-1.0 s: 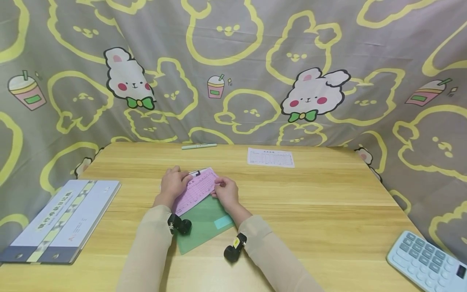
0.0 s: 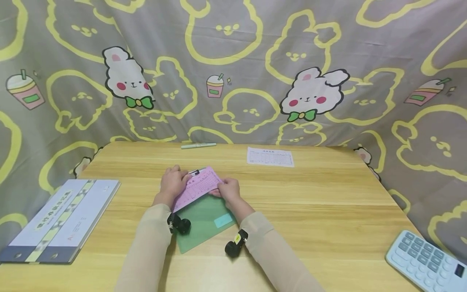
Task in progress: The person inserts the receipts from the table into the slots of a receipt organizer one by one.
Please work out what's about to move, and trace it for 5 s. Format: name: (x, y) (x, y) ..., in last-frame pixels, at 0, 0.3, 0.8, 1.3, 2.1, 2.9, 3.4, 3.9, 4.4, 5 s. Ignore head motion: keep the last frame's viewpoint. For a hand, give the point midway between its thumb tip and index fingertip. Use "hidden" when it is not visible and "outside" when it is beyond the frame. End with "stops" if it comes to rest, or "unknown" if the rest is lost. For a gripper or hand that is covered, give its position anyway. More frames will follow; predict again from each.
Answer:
right hand: (218, 185) (217, 187) (220, 186) (224, 183) (216, 184) (204, 191) (201, 192) (210, 188) (254, 163) (291, 150)

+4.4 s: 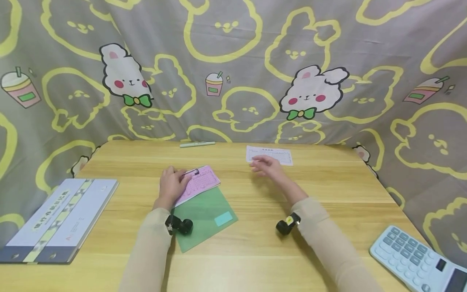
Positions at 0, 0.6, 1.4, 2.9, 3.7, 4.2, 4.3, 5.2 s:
white receipt: (269, 155) (269, 155) (270, 155) (272, 167) (272, 170) (271, 184) (268, 186) (228, 185)
right hand: (254, 161) (291, 149) (291, 159) (290, 163) (293, 169) (293, 177) (292, 178) (253, 180)

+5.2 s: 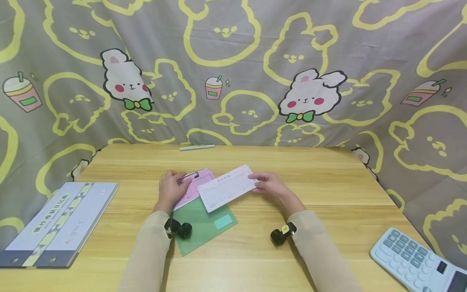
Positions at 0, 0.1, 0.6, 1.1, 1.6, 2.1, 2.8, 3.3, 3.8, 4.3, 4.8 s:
white receipt: (228, 188) (223, 189) (211, 193) (200, 195) (196, 195) (194, 196) (194, 195) (194, 193) stops
right hand: (253, 183) (249, 183) (236, 187) (224, 189) (215, 193) (211, 193) (210, 192) stops

